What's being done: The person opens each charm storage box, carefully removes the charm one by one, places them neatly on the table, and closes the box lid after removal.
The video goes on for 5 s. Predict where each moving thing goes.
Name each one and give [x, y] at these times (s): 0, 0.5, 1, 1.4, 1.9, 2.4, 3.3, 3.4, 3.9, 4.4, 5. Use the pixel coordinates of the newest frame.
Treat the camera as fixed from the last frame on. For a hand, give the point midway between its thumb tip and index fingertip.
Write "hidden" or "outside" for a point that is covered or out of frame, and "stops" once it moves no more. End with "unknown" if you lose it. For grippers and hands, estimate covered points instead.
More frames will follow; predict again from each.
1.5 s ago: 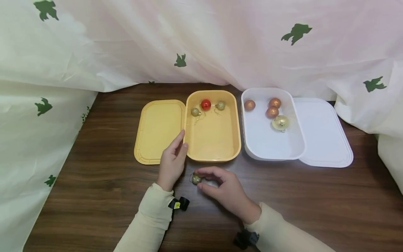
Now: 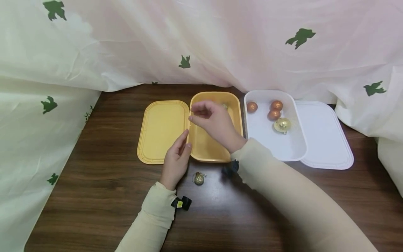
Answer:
small gold glitter bauble: [199, 113] [199, 113] [199, 113] [199, 112] [199, 111] [199, 112] [197, 106] [196, 107] [199, 124] [209, 148] [215, 168]
right hand: [193, 113] [194, 105] [194, 99] [194, 106] [198, 110] [198, 113] [195, 105] [195, 106] [201, 125] [212, 151] [219, 173]

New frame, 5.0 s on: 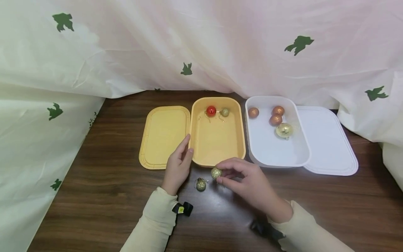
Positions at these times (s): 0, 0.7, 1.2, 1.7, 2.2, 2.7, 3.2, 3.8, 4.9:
small gold glitter bauble: [216, 173] [218, 176] [217, 181] [215, 184] [209, 184] [202, 185] [194, 184] stops
right hand: [220, 178] [221, 180] [220, 184] [219, 186] [212, 187] [203, 188] [195, 185] [193, 185] [196, 191]

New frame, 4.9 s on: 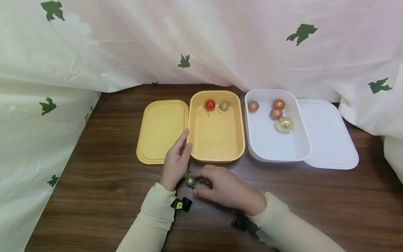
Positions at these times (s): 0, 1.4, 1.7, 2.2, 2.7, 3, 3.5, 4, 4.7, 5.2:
shiny red bauble: [210, 105] [210, 105] [210, 105] [210, 105] [210, 105] [210, 105] [210, 104] [207, 106] [200, 113] [199, 117]
right hand: [195, 187] [210, 139] [213, 123] [209, 104] [209, 93] [212, 95] [215, 103] [210, 107] [201, 115] [201, 118]

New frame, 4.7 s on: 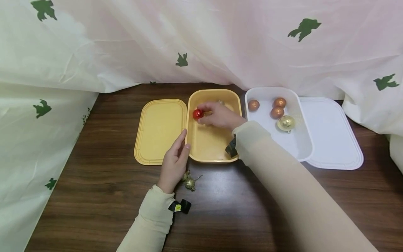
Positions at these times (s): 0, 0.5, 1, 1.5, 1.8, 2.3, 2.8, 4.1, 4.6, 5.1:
shiny red bauble: [198, 114] [197, 118] [197, 122] [198, 114] [199, 110] [201, 108] [204, 114] [225, 138] [221, 156] [213, 176]
right hand: [199, 115] [200, 118] [199, 121] [200, 113] [202, 109] [202, 107] [207, 114] [231, 141] [226, 159] [217, 180]

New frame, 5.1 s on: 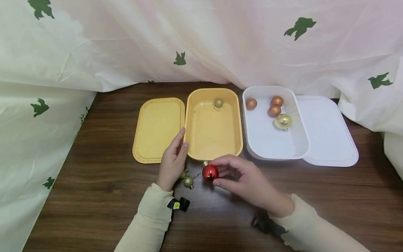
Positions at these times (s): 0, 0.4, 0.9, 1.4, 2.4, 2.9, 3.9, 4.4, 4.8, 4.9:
shiny red bauble: [210, 173] [204, 184] [202, 181] [199, 175] [195, 170] stops
right hand: [215, 177] [208, 188] [205, 184] [201, 176] [209, 182] [219, 162] [215, 143] [205, 117] [202, 103] [203, 102]

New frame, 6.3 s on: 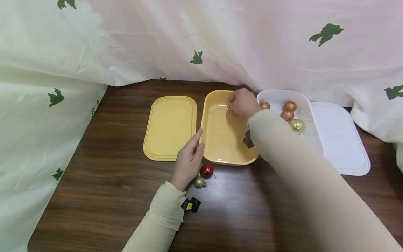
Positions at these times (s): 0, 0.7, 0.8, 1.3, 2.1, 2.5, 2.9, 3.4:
small gold glitter bauble: [232, 110] [226, 111] [225, 111] [226, 116] [224, 171] [217, 184] [215, 186] [211, 184]
right hand: [237, 106] [227, 108] [226, 108] [228, 114] [228, 172] [221, 184] [217, 186] [217, 186]

